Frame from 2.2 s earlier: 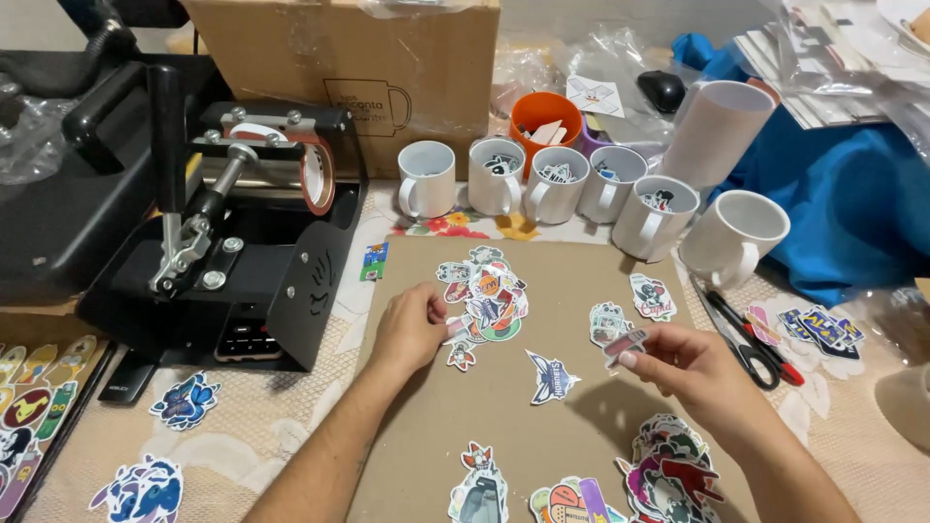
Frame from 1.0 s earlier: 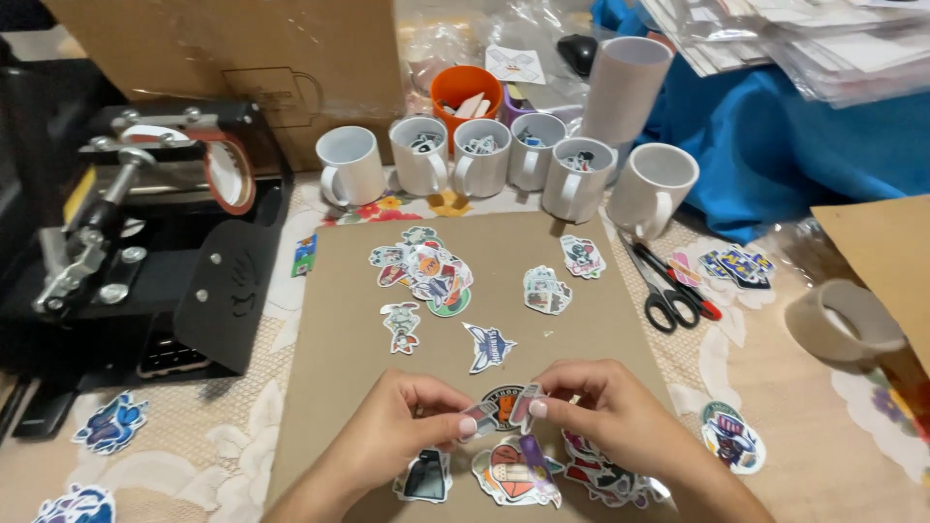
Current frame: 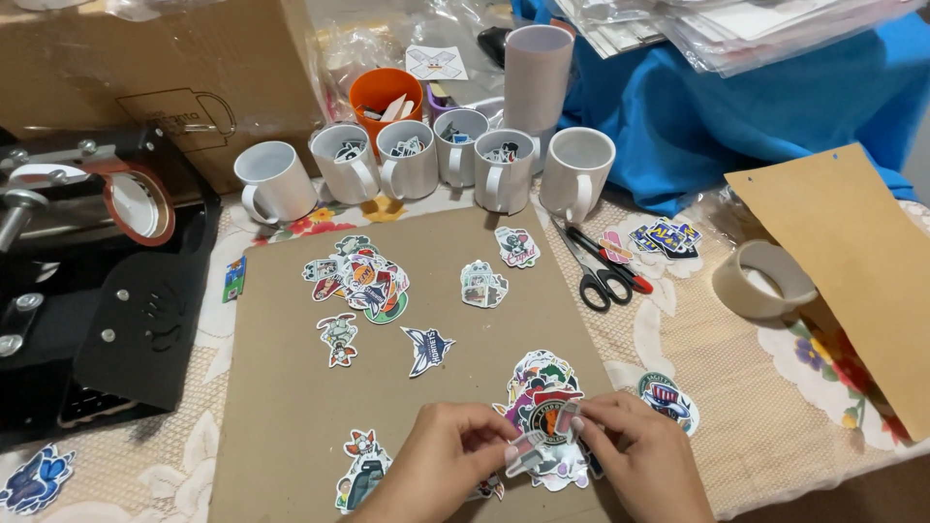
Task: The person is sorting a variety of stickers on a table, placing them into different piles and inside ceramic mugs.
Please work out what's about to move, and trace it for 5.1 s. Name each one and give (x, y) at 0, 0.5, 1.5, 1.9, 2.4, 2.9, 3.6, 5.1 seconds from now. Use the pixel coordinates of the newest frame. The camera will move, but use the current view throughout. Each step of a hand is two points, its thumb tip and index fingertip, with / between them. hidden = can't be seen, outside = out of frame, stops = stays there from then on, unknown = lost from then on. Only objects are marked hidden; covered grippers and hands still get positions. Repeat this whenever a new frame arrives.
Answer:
pink and white oblong sticker: (570, 421) (584, 415) (549, 416) hidden hidden hidden hidden hidden
pale green cartoon character sticker: (339, 338) (339, 338) (351, 393) (374, 477) stops
purple and orange Suns sticker: hidden hidden hidden hidden (379, 295) (395, 302) (429, 362) (429, 362)
dark red basketball logo sticker: hidden hidden hidden hidden hidden hidden (377, 291) (378, 357)
left hand: (519, 450)/(525, 448) (539, 412)/(521, 411) (333, 381)/(324, 374) (344, 406)/(327, 393) (323, 331)/(308, 306) (309, 323)/(303, 303) (309, 325)/(308, 312) (365, 343)/(377, 346)
right hand: (577, 422)/(569, 412) (597, 420)/(595, 396) (572, 393)/(580, 373) (391, 354)/(400, 326) (365, 288)/(362, 261) (379, 300)/(378, 303) (373, 305)/(372, 277) (370, 362)/(346, 341)

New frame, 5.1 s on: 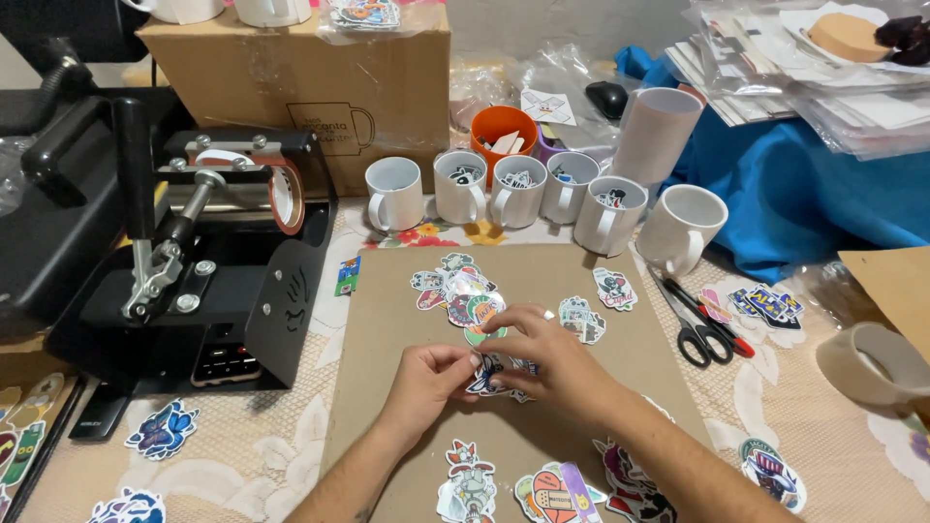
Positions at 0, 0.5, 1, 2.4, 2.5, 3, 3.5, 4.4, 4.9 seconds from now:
dark red basketball logo sticker: (487, 373) (485, 374) (494, 365) (528, 397) (528, 397) (528, 397) hidden hidden hidden
orange Lakers sticker: (485, 311) (485, 311) (485, 311) (477, 315) (482, 338) (514, 376) (521, 400) stops
round green Celtics sticker: (480, 307) (480, 307) (480, 307) (471, 310) (478, 330) (508, 364) (546, 391) stops
round dark Raptors sticker: (461, 309) (461, 309) (461, 309) (461, 309) (461, 309) (461, 309) (461, 309) (464, 307) (496, 338)
orange basketball sticker: hidden hidden hidden hidden hidden (482, 320) (482, 320) (479, 326) (498, 364)
left hand: (478, 358)/(485, 362) (477, 355)/(484, 363) (471, 350)/(474, 364) (451, 336)/(446, 330) (458, 338)/(457, 331) (504, 379)/(492, 388) (516, 404)/(485, 407) (486, 373)/(455, 334) (490, 367)/(490, 354)
right hand: (493, 377)/(476, 352) (494, 375)/(496, 379) (522, 362)/(527, 348) (472, 307)/(476, 300) (479, 331)/(479, 313) (520, 355)/(522, 348) (548, 372)/(549, 374) (465, 306)/(470, 289) (500, 337)/(503, 341)

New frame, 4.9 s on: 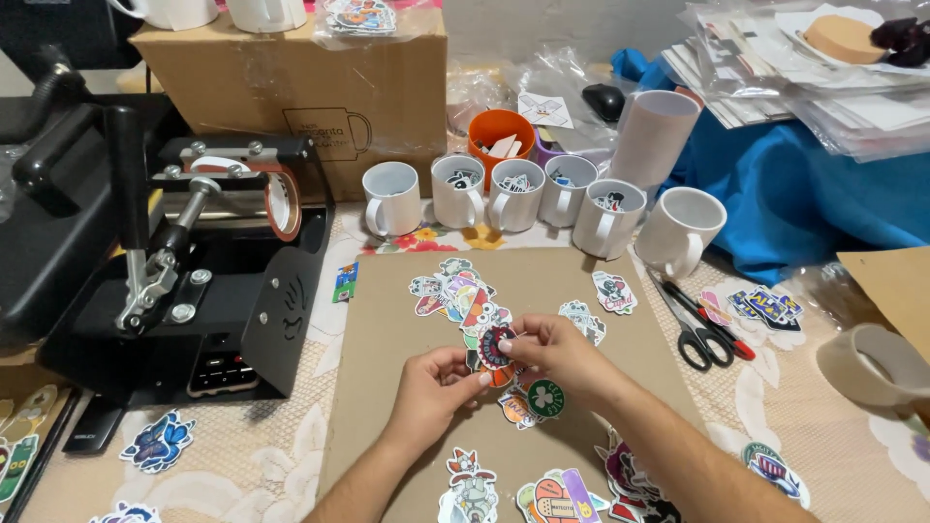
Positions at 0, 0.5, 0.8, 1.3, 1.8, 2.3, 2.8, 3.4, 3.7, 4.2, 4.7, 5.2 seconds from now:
round dark Raptors sticker: (496, 346) (535, 361) (525, 368) (541, 370) (539, 399) stops
orange basketball sticker: (498, 372) (530, 386) (521, 396) (528, 393) (525, 391) hidden hidden hidden hidden hidden hidden hidden
dark navy and yellow logo sticker: (477, 360) (485, 371) (502, 391) (512, 405) (515, 416) (514, 408) (503, 398) stops
red Elmo sticker: (474, 309) (474, 309) (474, 309) (474, 309) (474, 309) (474, 309) (473, 303) (462, 319) (469, 331) (659, 427) (652, 438) (645, 452)
pink and white cartoon sticker: (496, 318) (496, 318) (496, 318) (496, 318) (496, 318) (496, 318) (486, 328) (474, 340) (465, 354) (468, 361) (474, 367) (487, 368)
orange and pale green sticker: hidden hidden hidden hidden hidden hidden hidden (448, 313) (456, 315) (476, 328) (468, 330) (437, 322)
left hand: (490, 375)/(490, 362) (491, 375)/(488, 377) (508, 397)/(511, 390) (513, 409)/(515, 404) (518, 422)/(521, 414) (515, 413)/(513, 407) (487, 378)/(480, 354) (457, 346)/(428, 306) (449, 339)/(463, 338) (454, 344)/(463, 351) (461, 354)/(461, 347) (431, 336)/(432, 326)
right hand: (499, 345)/(503, 349) (542, 361)/(542, 365) (534, 368)/(537, 380) (543, 364)/(531, 368) (539, 382)/(539, 367) (528, 376)/(527, 377) (466, 322)/(490, 305) (473, 314)/(483, 318) (481, 324)/(485, 323) (650, 400)/(632, 380) (534, 406)/(547, 373) (499, 368)/(487, 363)

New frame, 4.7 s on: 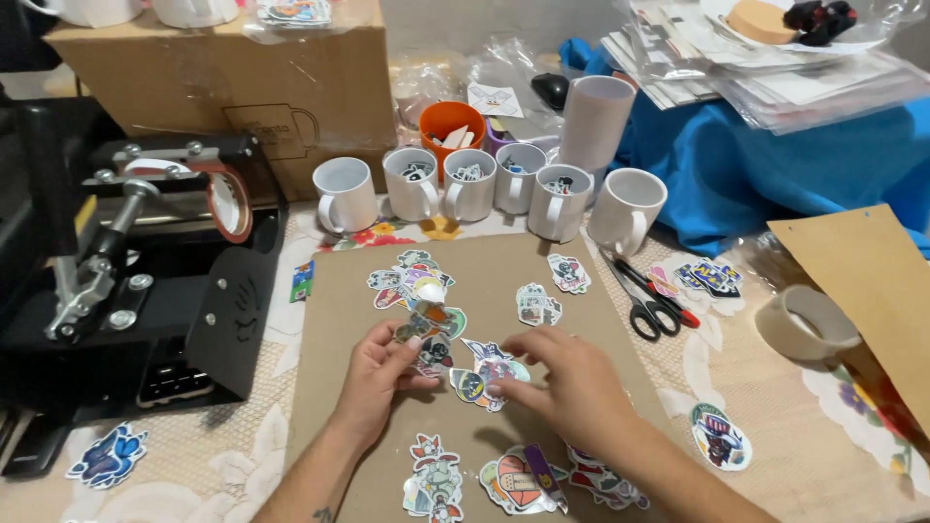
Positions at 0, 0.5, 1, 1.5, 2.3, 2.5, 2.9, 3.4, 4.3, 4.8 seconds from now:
red Elmo sticker: (598, 404) (591, 416) (582, 430) (582, 430) (582, 430) (582, 430) (582, 430) hidden hidden hidden
pink and white cartoon sticker: (433, 354) (451, 354) (568, 272) stops
bandaged heart sticker: hidden hidden hidden hidden (465, 346) (510, 352) (623, 399) (546, 466) (537, 462) (537, 462)
orange and pale green sticker: (427, 320) (392, 314) (414, 312) (420, 314) (427, 339) (442, 355) (510, 462) stops
green alien head sticker: (450, 323) (450, 323) (450, 323) (450, 323) (450, 323) (450, 323) (450, 323) (450, 323) (438, 322) (442, 304)
left hand: (419, 343)/(420, 336) (389, 327)/(390, 318) (406, 333)/(407, 330) (411, 339)/(406, 314) (428, 344)/(429, 334) (440, 362)/(439, 356) (509, 465)/(504, 462) (490, 415)/(488, 409) (431, 368)/(418, 346) (419, 362)/(410, 339)
right hand: (492, 387)/(504, 354) (458, 353)/(446, 350) (564, 270)/(578, 254) (440, 347)/(440, 347) (475, 350)/(474, 363) (527, 357)/(518, 368) (648, 413)/(631, 415) (557, 461)/(590, 475) (441, 347)/(445, 291) (455, 309)/(452, 297)

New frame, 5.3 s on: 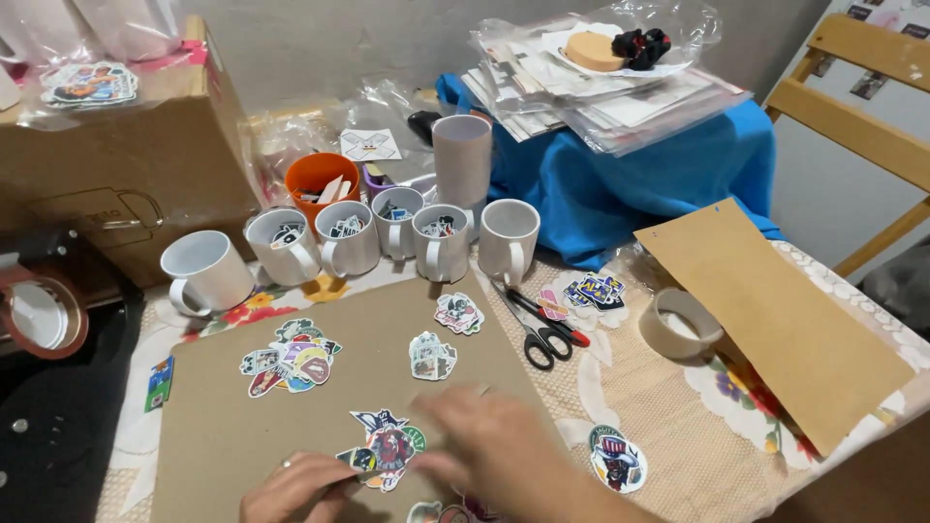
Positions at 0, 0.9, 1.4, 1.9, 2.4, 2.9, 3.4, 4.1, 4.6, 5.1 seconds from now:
green alien head sticker: (455, 324) (640, 242) (692, 254) hidden hidden hidden hidden hidden hidden hidden
brown paper sheet: (770, 312) (785, 266) (798, 251) (693, 246) hidden hidden hidden hidden hidden hidden
bunch of assorted stickers: (291, 359) (291, 359) (291, 359) (291, 359) (278, 368) (280, 378) (224, 392) (192, 414) (197, 412) (202, 431)
left hand: (350, 478)/(358, 475) (632, 242)/(632, 248) (683, 237)/(658, 241) (365, 388)/(371, 380) (281, 411)/(235, 373) (266, 410)/(242, 364) (225, 399)/(208, 357) (175, 403)/(171, 375) (178, 398)/(177, 371) (135, 401)/(192, 374)
right hand: (411, 466)/(416, 407) (792, 210)/(788, 216) (824, 223)/(826, 259) (637, 301)/(634, 273) (302, 398)/(280, 317) (293, 402)/(295, 372) (203, 385)/(218, 378) (242, 370)/(250, 314) (222, 321)/(262, 317) (155, 361)/(172, 391)

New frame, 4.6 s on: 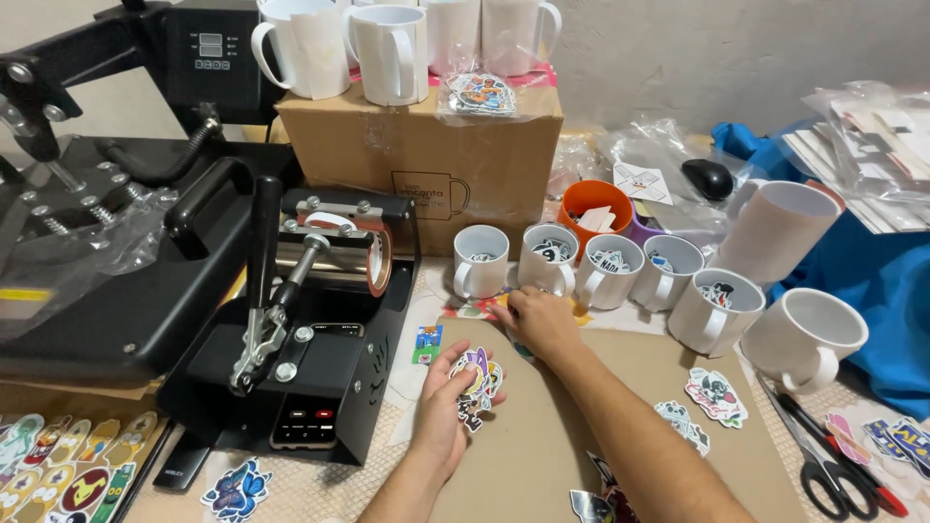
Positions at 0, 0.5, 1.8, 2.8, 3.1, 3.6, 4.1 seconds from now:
bunch of assorted stickers: (475, 385) (485, 408) (513, 492) outside (535, 516) stops
red skull flower sticker: hidden (493, 386) (523, 465) outside outside outside outside
green and white character sticker: hidden hidden hidden outside (557, 488) stops
left hand: (474, 369)/(468, 343) (456, 361)/(490, 354) (519, 467)/(517, 441) outside/(573, 497) (547, 487)/(547, 468) stops
right hand: (492, 307)/(519, 315) (476, 333)/(472, 361) outside outside outside outside outside

